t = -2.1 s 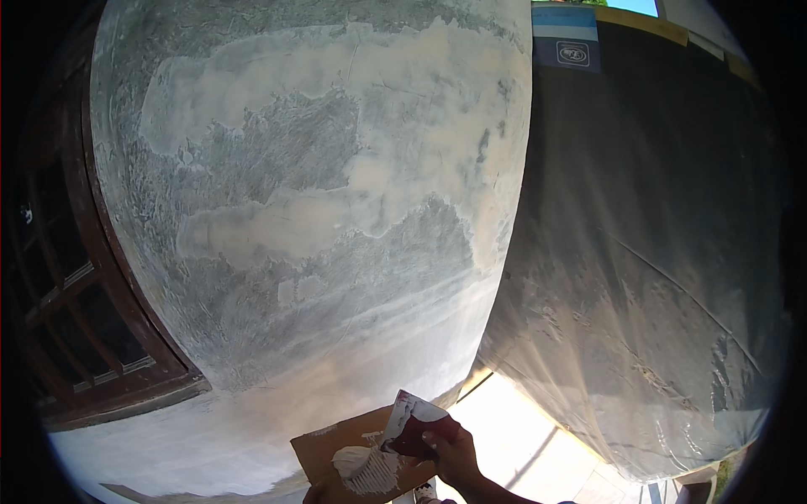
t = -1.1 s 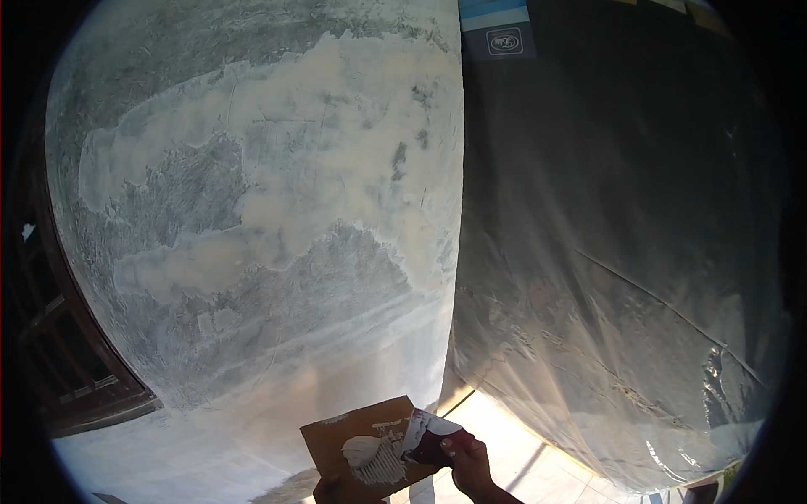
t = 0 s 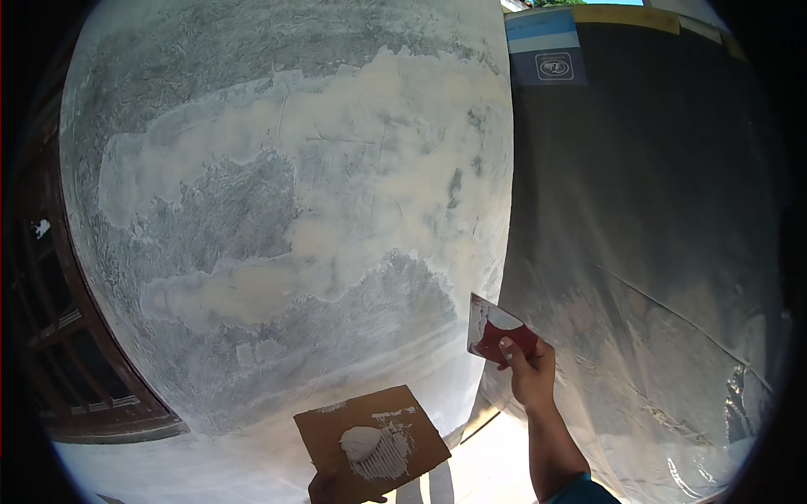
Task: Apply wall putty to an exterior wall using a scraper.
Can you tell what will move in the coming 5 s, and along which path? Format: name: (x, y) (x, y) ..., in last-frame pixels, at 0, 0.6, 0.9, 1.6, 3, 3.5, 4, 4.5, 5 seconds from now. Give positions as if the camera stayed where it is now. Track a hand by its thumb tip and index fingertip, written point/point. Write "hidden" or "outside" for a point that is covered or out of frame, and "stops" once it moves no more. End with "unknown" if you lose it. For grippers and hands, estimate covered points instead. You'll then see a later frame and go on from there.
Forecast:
red putty scraper: (498, 331) (419, 60) (364, 158) (342, 367) (409, 450) (402, 455) (401, 456) (398, 459) (413, 449)
cardboard palette with putty: (372, 445) (366, 425) (366, 423) (365, 435) (382, 464) stops
left hand: (328, 482)/(351, 474) (327, 460)/(347, 454) (326, 459)/(346, 455) (323, 467)/(347, 453) (343, 482)/(365, 469) (348, 479)/(371, 468) (348, 480)/(370, 469) (354, 481)/(375, 468) (338, 485)/(359, 471)
right hand: (506, 337)/(501, 336) (435, 85)/(431, 69) (381, 178)/(368, 147) (378, 375)/(353, 351) (420, 444)/(415, 433) (414, 448)/(410, 437) (416, 453)/(408, 443) (410, 459)/(402, 450) (434, 447)/(422, 441)

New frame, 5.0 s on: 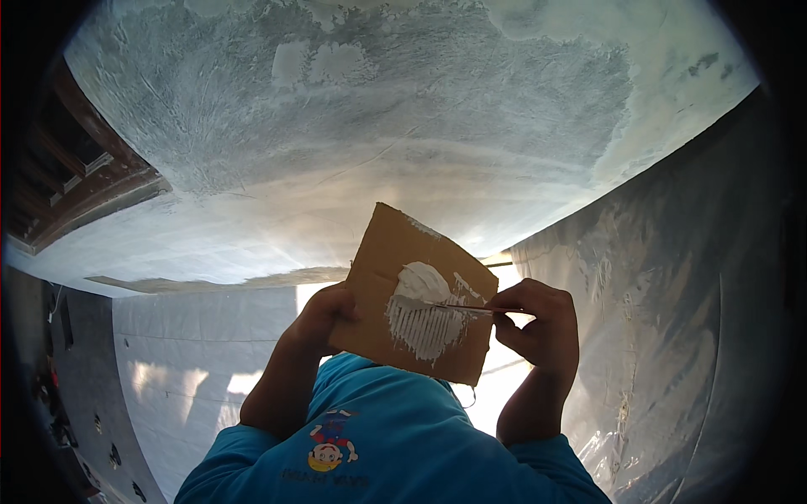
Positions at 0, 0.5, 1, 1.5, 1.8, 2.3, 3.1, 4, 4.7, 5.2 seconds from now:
red putty scraper: (473, 307) (481, 309) (476, 321) (474, 326) (466, 337) (468, 314) (462, 286) (369, 158) outside (164, 16)
cardboard palette with putty: (416, 299) (419, 299) (418, 302) (418, 305) (417, 292) (416, 288) (386, 272) (286, 250) (246, 272) (241, 268)
left hand: (348, 308)/(381, 292) (332, 315)/(372, 295) (326, 316)/(370, 295) (326, 317)/(369, 296) (332, 310)/(371, 288) (341, 308)/(377, 283) (327, 300)/(358, 279) (210, 280)/(243, 254) (176, 274)/(206, 255) (173, 272)/(202, 254)
right hand: (498, 319)/(492, 304) (508, 321)/(500, 303) (502, 341)/(499, 321) (492, 350)/(496, 325) (483, 358)/(486, 332) (490, 325)/(488, 302) (476, 295)/(468, 263) (395, 175)/(397, 141) (171, 33)/outside (166, 60)/(148, 4)

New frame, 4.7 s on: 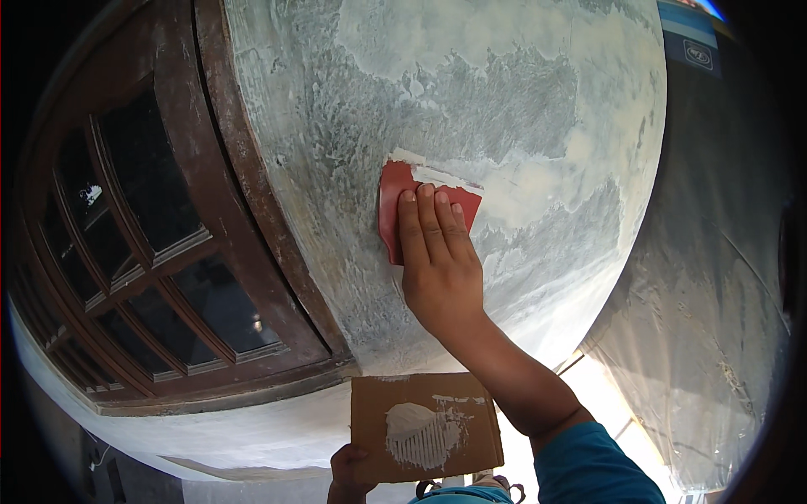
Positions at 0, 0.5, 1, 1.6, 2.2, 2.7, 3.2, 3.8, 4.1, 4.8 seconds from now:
red putty scraper: (424, 207) (406, 227) (390, 269) (393, 277) (440, 188) (464, 228) (439, 283) (451, 254) (449, 200) (410, 294)
left hand: (350, 448)/(377, 426) (349, 446)/(379, 424) (354, 446)/(381, 424) (359, 451)/(388, 427) (360, 455)/(385, 434) (353, 456)/(380, 433) (360, 450)/(392, 430) (363, 450)/(387, 426) (358, 457)/(384, 434) (375, 456)/(392, 437)
right hand: (411, 242)/(411, 194) (408, 263)/(392, 212) (401, 303)/(382, 258) (428, 307)/(398, 268) (474, 219)/(442, 164) (502, 256)/(464, 217) (473, 301)/(443, 271) (485, 282)/(453, 237) (461, 238)/(441, 186) (422, 332)/(400, 288)

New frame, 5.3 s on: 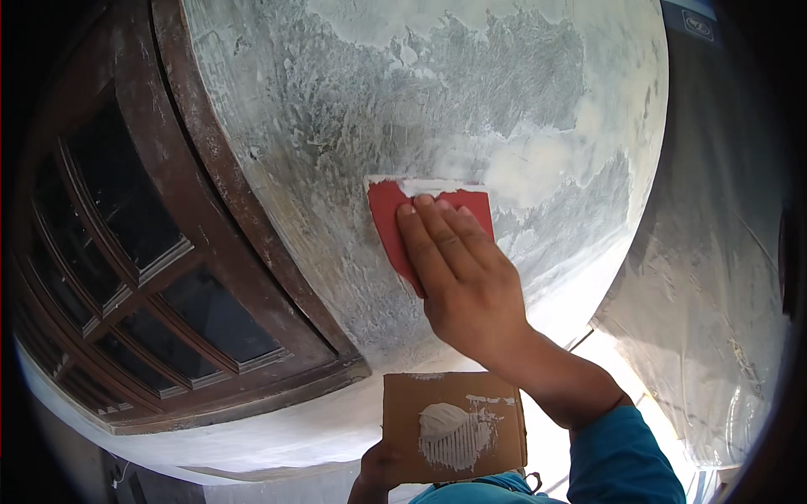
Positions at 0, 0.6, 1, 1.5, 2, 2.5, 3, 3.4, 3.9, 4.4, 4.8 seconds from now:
red putty scraper: (422, 226) (464, 208) (477, 233) (405, 375) (518, 398) (539, 406) (522, 480) (510, 500) outside outside (436, 464)
cardboard palette with putty: (453, 427) (452, 427) (448, 426) (446, 429) (454, 434) (465, 444) (481, 481) outside outside outside outside
left hand: (390, 454)/(408, 429) (387, 455)/(407, 431) (384, 452)/(402, 428) (394, 457)/(413, 436) (403, 461)/(427, 440) (414, 481)/(437, 457) outside/(445, 496) outside outside outside outside
right hand: (439, 261)/(409, 209) (481, 246)/(455, 196) (518, 262)/(483, 209) (432, 393)/(408, 368) (534, 419)/(525, 391) (554, 412)/(548, 393) (543, 481)/(525, 474) (533, 491)/(513, 497) outside outside (447, 470)/(439, 458)

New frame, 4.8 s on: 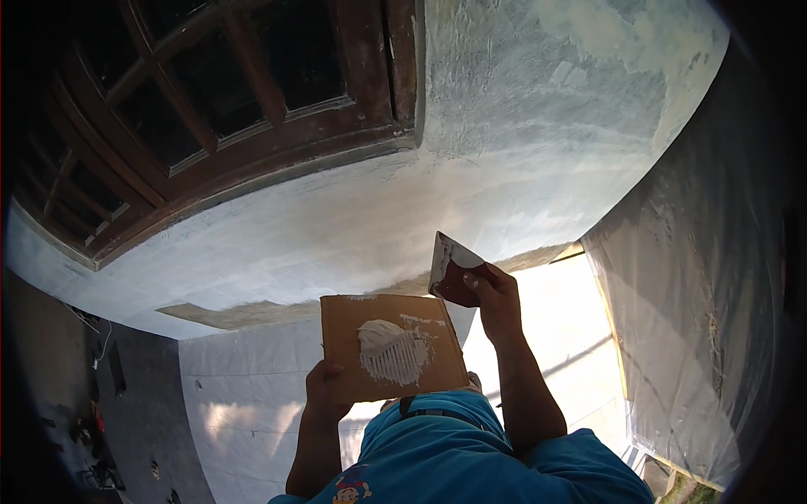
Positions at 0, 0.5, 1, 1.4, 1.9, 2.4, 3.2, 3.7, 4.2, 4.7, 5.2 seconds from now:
red putty scraper: (456, 271) (433, 185) (424, 178) (419, 197) (423, 198) (446, 176) (433, 175) (410, 179) (399, 190) (434, 174) (429, 176)
cardboard palette with putty: (392, 348) (348, 311) (314, 303) (314, 302) (318, 302) (321, 306) stops
left hand: (334, 365)/(357, 346) (279, 326)/(301, 306) (252, 290)/(274, 287) (257, 279)/(276, 281) (262, 278)/(282, 278) (267, 283)/(291, 284) (268, 284)/(292, 286) (271, 288)/(292, 288) (269, 286)/(289, 286) (268, 288)/(291, 287) (270, 290)/(301, 289)
right hand: (467, 279)/(460, 265) (438, 212)/(441, 189) (417, 196)/(434, 172) (406, 232)/(423, 198) (408, 228)/(429, 192) (431, 210)/(452, 174) (420, 211)/(440, 172) (397, 212)/(415, 171) (391, 226)/(403, 185) (431, 195)/(435, 165) (428, 199)/(429, 167)

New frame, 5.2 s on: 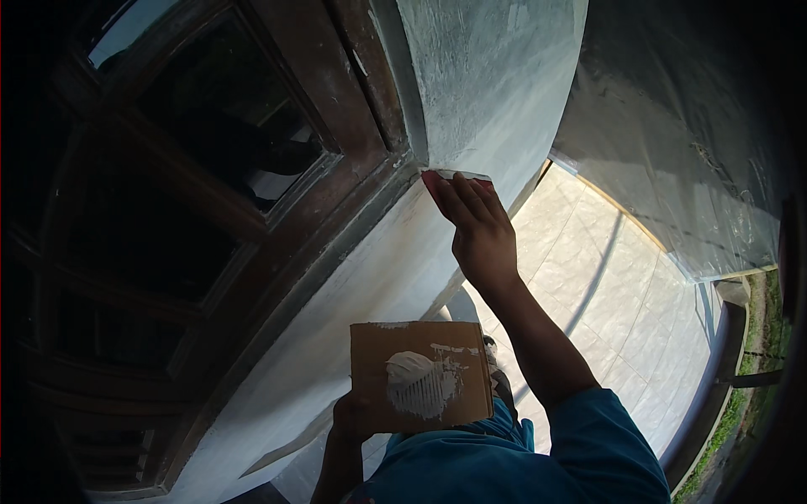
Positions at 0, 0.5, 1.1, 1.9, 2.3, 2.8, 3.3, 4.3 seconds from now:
red putty scraper: (451, 190) (459, 184) (445, 179) (461, 184) (440, 213) (443, 171) (438, 170) (453, 201)
cardboard palette with putty: (420, 375) (419, 376) (419, 373) (423, 372) (426, 370) (431, 367) (433, 365) (425, 367)
right hand: (462, 213)/(447, 181) (465, 219)/(466, 176) (448, 216)/(453, 172) (465, 223)/(468, 173) (466, 249)/(452, 219) (461, 179)/(453, 167) (461, 175)/(452, 165) (468, 221)/(464, 195)

